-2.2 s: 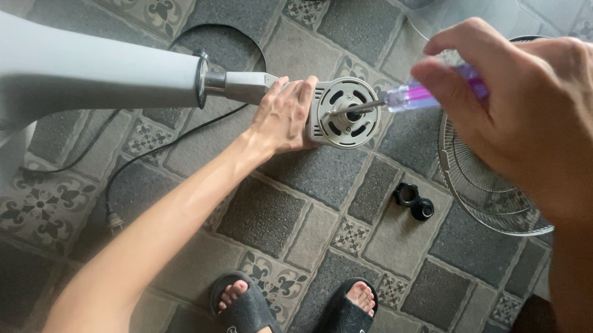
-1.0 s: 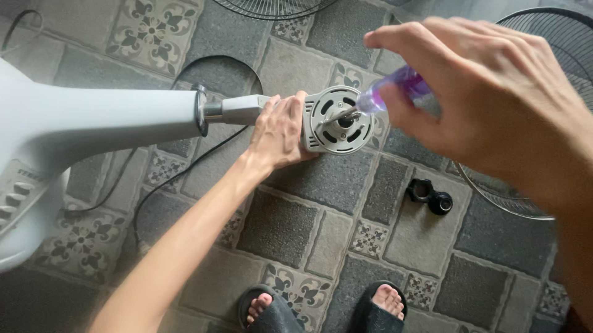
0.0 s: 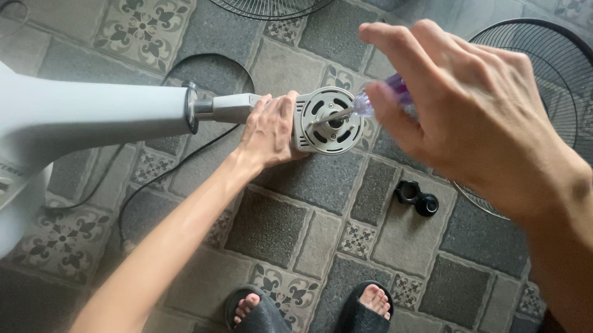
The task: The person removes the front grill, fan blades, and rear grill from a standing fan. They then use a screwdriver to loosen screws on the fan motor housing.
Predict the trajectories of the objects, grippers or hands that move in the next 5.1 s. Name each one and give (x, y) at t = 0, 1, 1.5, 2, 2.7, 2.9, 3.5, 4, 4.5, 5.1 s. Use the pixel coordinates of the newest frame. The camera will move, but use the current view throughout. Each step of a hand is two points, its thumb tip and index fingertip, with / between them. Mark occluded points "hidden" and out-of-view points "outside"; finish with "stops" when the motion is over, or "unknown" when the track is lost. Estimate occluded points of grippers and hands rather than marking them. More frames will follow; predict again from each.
purple-handled screwdriver: (367, 103) (375, 101) (381, 102) (380, 104) (366, 106) (369, 105) (365, 110) (358, 105) (362, 102) (365, 102)
right hand: (370, 87)/(375, 28) (366, 95)/(384, 28) (378, 97)/(380, 40) (395, 74)/(402, 57) (364, 86)/(369, 29) (381, 85)/(390, 42) (379, 92)/(386, 56) (366, 111)/(356, 45) (375, 77)/(382, 39) (369, 72)/(379, 43)

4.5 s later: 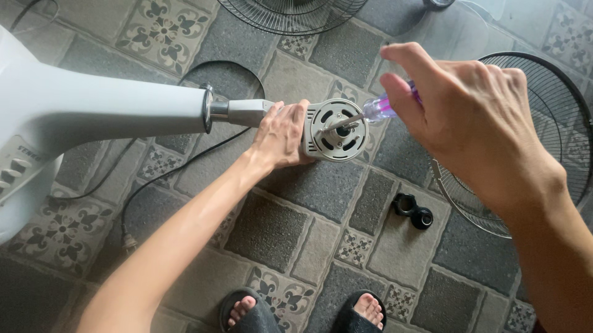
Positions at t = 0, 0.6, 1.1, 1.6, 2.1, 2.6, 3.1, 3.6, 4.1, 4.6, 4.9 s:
right hand: (392, 87)/(398, 55) (387, 83)/(395, 59) (390, 105)/(387, 56) (391, 100)/(387, 49) (377, 101)/(368, 55) (388, 84)/(379, 55) (388, 99)/(367, 59) (389, 76)/(382, 56) (365, 96)/(365, 60) (381, 96)/(362, 67) (376, 113)/(358, 78)

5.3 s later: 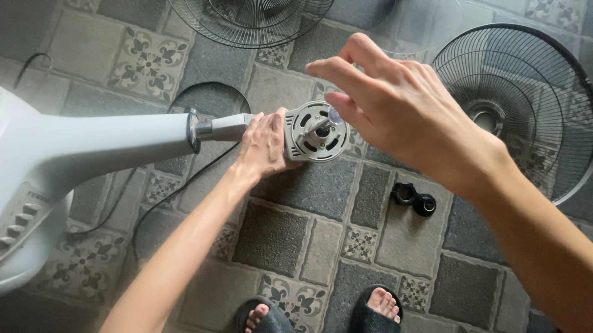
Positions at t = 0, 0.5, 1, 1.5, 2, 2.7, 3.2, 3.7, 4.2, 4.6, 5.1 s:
purple-handled screwdriver: (335, 116) (347, 114) (373, 104) (403, 92) (493, 142) (488, 116) (484, 115) (411, 132) (381, 129) (386, 124) (388, 121)
small metal screw: hidden hidden hidden (298, 126) (376, 184) (369, 169) (365, 158) stops
left hand: (288, 152)/(283, 109) (302, 165)/(289, 101) (297, 144)/(294, 136) (302, 131)/(299, 125) (373, 184)/(374, 181) (350, 167)/(349, 164) (361, 172)/(359, 152) (299, 180)/(278, 119) (281, 155)/(295, 102) (289, 160)/(294, 101) (296, 163)/(294, 102)
right hand: (327, 104)/(315, 68) (334, 122)/(320, 83) (328, 126)/(321, 83) (445, 75)/(438, 50) (537, 104)/(526, 109) (531, 100)/(521, 106) (528, 91)/(530, 95) (436, 106)/(438, 107) (398, 105)/(403, 105) (405, 94)/(413, 99) (410, 89)/(418, 95)

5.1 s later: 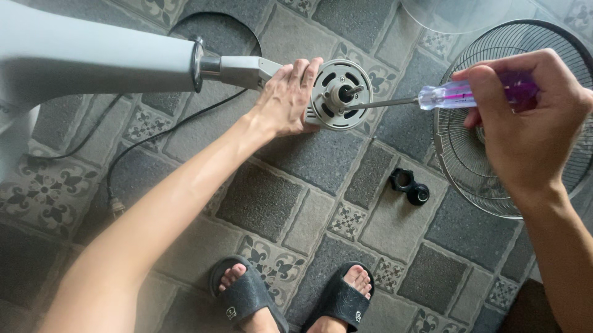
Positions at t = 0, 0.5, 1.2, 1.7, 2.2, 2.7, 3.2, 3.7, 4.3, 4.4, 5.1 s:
purple-handled screwdriver: (439, 97) (446, 101) (433, 110) (414, 102) (407, 95) (408, 91) (413, 98) (413, 96) (407, 101) stops
left hand: (301, 127)/(316, 55) (293, 111)/(317, 54) (294, 115)/(316, 53) (295, 110)/(317, 52) (293, 106)/(318, 52) (293, 109)/(316, 52) (290, 115)/(318, 54) stops
right hand: (483, 62)/(487, 72) (496, 67)/(501, 75) (461, 99)/(470, 97) (442, 66)/(450, 76) (425, 80)/(451, 75) (430, 70)/(443, 64) (419, 89)/(429, 49) (426, 108)/(428, 73) (415, 107)/(407, 80) (419, 104)/(407, 77) (429, 105)/(403, 68)

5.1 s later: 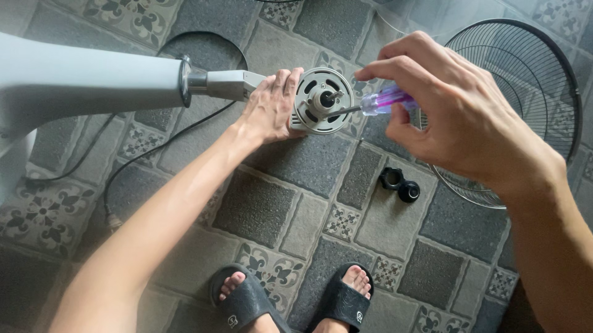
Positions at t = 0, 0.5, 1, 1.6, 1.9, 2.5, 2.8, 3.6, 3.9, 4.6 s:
purple-handled screwdriver: (378, 103) (377, 98) (380, 90) (374, 99) (371, 95) (374, 96) (374, 101) (375, 98) (381, 92) (381, 94)
right hand: (396, 104)/(369, 72) (378, 93)/(367, 66) (386, 78)/(404, 42) (381, 94)/(394, 66) (380, 99)/(389, 69) (378, 82)/(392, 51) (374, 101)/(384, 61) (362, 105)/(378, 57) (397, 77)/(410, 54) (396, 74)/(399, 59)

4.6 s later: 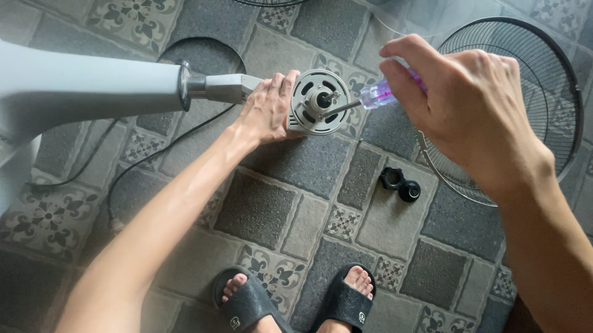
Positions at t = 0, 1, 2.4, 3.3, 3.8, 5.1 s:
purple-handled screwdriver: (376, 95) (366, 105) (372, 100) (369, 98) (371, 102) (375, 100)
right hand: (390, 75)/(393, 60) (367, 109)/(362, 67) (380, 104)/(368, 47) (368, 100)/(372, 54) (382, 99)/(368, 57) (384, 72)/(376, 50)

